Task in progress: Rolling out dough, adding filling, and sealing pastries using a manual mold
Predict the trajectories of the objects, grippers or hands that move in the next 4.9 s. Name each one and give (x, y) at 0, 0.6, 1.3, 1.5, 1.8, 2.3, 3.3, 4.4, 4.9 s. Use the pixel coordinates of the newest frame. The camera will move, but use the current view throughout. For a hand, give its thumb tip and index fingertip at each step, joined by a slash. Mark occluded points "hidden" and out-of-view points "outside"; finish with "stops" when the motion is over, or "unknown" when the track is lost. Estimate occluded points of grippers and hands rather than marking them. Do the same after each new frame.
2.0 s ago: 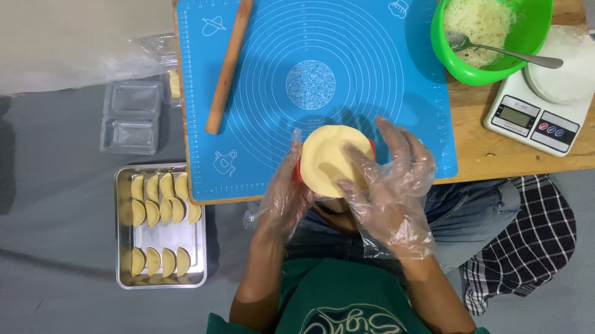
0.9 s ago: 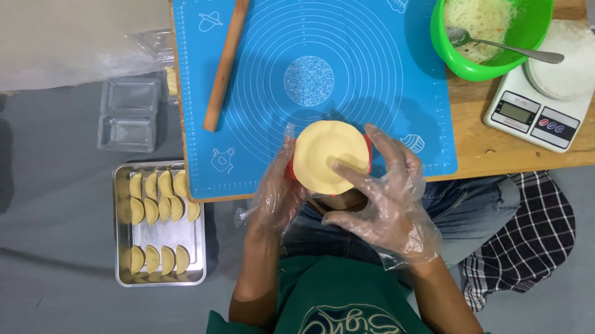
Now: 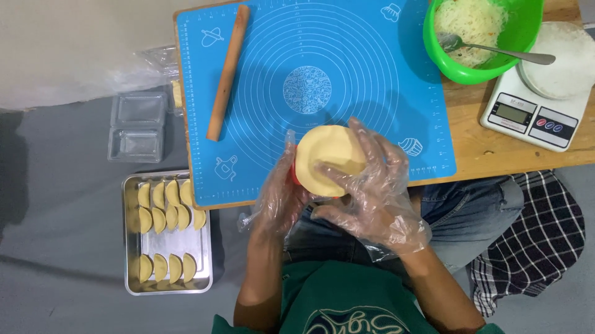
red plastic pastry mold: (330, 162) (332, 165) (354, 162) (363, 159) (372, 154) (376, 146) (381, 141) (385, 134) (386, 131)
round dough wrapper: (331, 161) (335, 164) (356, 162) (366, 159) (375, 153) (381, 144) (387, 139) (388, 133) (386, 130)
left hand: (288, 147)/(311, 145) (294, 150)/(310, 141) (313, 146)/(336, 145) (321, 144)/(348, 144) (332, 135)/(355, 135) (341, 124)/(358, 125) (348, 123)/(355, 120) (349, 114)/(367, 121) (351, 107)/(365, 113)
right hand: (310, 211)/(315, 165) (314, 200)/(322, 153) (346, 188)/(366, 142) (360, 186)/(381, 149) (366, 187)/(385, 155) (367, 194)/(374, 156) (362, 164)/(379, 120) (387, 176)/(393, 147) (404, 171)/(410, 131)

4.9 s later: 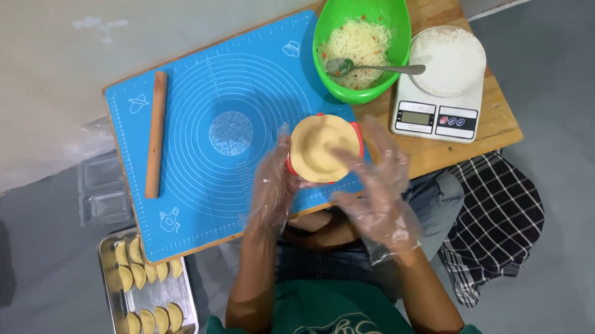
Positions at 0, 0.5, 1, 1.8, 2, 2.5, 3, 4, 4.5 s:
red plastic pastry mold: (325, 149) (313, 111) (310, 113) (312, 110) (311, 110) (312, 114) (314, 125) (321, 102) (320, 100)
round dough wrapper: (325, 148) (313, 110) (312, 111) (315, 109) (314, 108) (313, 112) (313, 126) (324, 100) (321, 100)
left hand: (284, 135)/(306, 136) (289, 63)/(294, 96) (294, 60)/(294, 90) (296, 68)/(296, 86) (298, 67)/(296, 88) (301, 69)/(302, 95) (302, 69)/(302, 92) (288, 82)/(300, 91) (282, 80)/(294, 90)
right hand: (335, 189)/(336, 149) (338, 115)/(352, 98) (341, 109)/(349, 107) (343, 111)/(352, 110) (341, 110)/(351, 107) (333, 95)/(343, 77) (316, 106)/(327, 101) (300, 124)/(309, 118) (296, 133)/(302, 128)

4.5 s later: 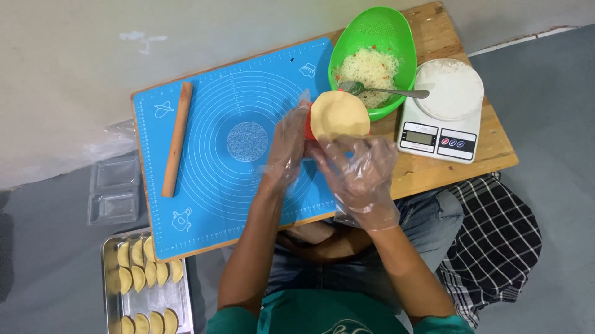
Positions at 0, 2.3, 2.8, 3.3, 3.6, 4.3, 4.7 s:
red plastic pastry mold: (337, 119) (305, 117) (312, 119) (313, 114) (312, 116) (308, 115) (324, 125)
round dough wrapper: (339, 118) (303, 115) (310, 117) (311, 112) (310, 113) (306, 113) (323, 121)
metal spoon: (383, 91) (385, 99) (370, 94) (375, 101) (384, 106) (420, 86) (419, 73)
left hand: (303, 99)/(312, 108) (280, 85)/(285, 100) (288, 86)/(294, 101) (289, 83)/(295, 99) (289, 86)/(294, 102) (286, 75)/(295, 98) (307, 88)/(310, 108)
right hand: (315, 146)/(321, 142) (374, 115)/(371, 109) (375, 93)/(372, 97) (377, 108)/(374, 110) (398, 116)/(382, 116) (436, 93)/(429, 88) (456, 91)/(447, 73)

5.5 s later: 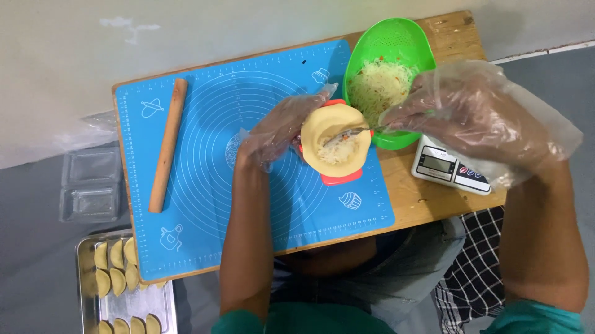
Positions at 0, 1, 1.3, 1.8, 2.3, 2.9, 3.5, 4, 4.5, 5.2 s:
red plastic pastry mold: (336, 142) (338, 144) (337, 143) (337, 142) (335, 141) (334, 141) (331, 135) (326, 125) (309, 128) (319, 136)
round dough wrapper: (336, 140) (337, 144) (336, 143) (336, 142) (334, 141) (333, 141) (330, 134) (325, 125) (308, 127) (319, 134)
metal spoon: (369, 130) (373, 133) (374, 144) (374, 153) (372, 158) (377, 148) (426, 91) (425, 90) (402, 114) (398, 117)
left hand: (326, 92)/(325, 123) (333, 95)/(327, 125) (330, 97)/(325, 124) (331, 94)/(325, 123) (326, 93)/(326, 121) (325, 93)/(325, 119) (319, 89)/(319, 118) (308, 76)/(311, 105) (289, 82)/(291, 107) (304, 91)/(304, 121)
right hand: (409, 132)/(394, 123) (409, 135)/(443, 99) (400, 145)/(395, 135) (407, 158)/(420, 126) (409, 162)/(416, 133) (409, 147)/(430, 134) (439, 98)/(440, 93) (435, 90)/(433, 89) (416, 109)/(421, 113) (407, 119)/(411, 128)

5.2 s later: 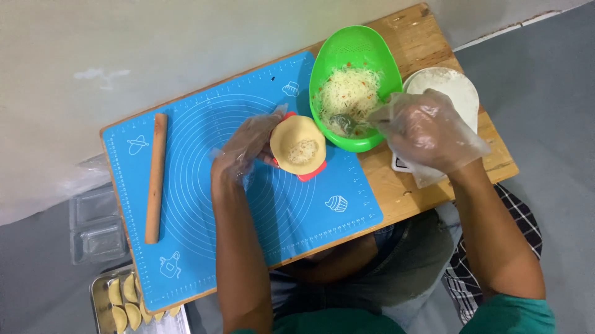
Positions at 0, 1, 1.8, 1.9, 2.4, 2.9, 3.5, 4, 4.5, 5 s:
red plastic pastry mold: (298, 147) (293, 148) (314, 157) (314, 157) (313, 156) (311, 156) (311, 158) (311, 157) (316, 141) (318, 134)
round dough wrapper: (297, 145) (292, 147) (313, 156) (313, 156) (312, 155) (310, 156) (310, 158) (310, 158) (316, 140) (317, 132)
metal spoon: (369, 122) (395, 97) (338, 147) (340, 148) (331, 156) (338, 163) (348, 163) (342, 165) (375, 106) (371, 112)
left hand: (279, 105)/(283, 133) (280, 105)/(277, 135) (305, 111)/(305, 137) (303, 111)/(306, 133) (302, 110)/(305, 132) (304, 108)/(293, 141) (305, 111)/(302, 138) (305, 110)/(303, 136) (294, 111)/(298, 123) (287, 96)/(295, 112)
right hand: (377, 123)/(383, 131) (417, 102)/(415, 93) (416, 150)/(379, 122) (383, 147)/(372, 138) (377, 163)/(370, 150) (384, 162)/(383, 151) (389, 160)/(386, 145) (383, 160)/(378, 155) (392, 113)/(391, 109) (355, 173)/(351, 147)

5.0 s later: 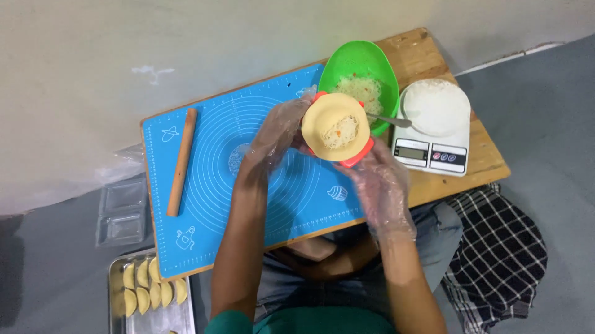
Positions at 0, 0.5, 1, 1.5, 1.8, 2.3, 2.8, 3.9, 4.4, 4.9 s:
red plastic pastry mold: (337, 129) (344, 144) (359, 148) (354, 155) (335, 162) (315, 176) (307, 180) (313, 169) (307, 166) (316, 164)
round dough wrapper: (336, 127) (343, 144) (366, 139) (359, 147) (339, 156) (314, 178) (307, 180) (313, 171) (307, 167) (316, 165)
left hand: (308, 92)/(315, 110) (327, 115)/(328, 115) (353, 177)/(377, 157) (340, 181)/(352, 140) (296, 154)/(320, 139) (278, 151)/(312, 161) (301, 157)/(287, 158) (321, 180)/(299, 146) (312, 172)/(285, 139) (310, 152)/(298, 141)
right hand: (371, 166)/(368, 141) (364, 168)/(354, 149) (355, 177)/(345, 157) (326, 184)/(341, 151) (324, 182)/(341, 155) (314, 194)/(319, 158) (323, 166)/(317, 156) (315, 163)/(321, 152) (328, 153)/(319, 154) (327, 153)/(323, 151)

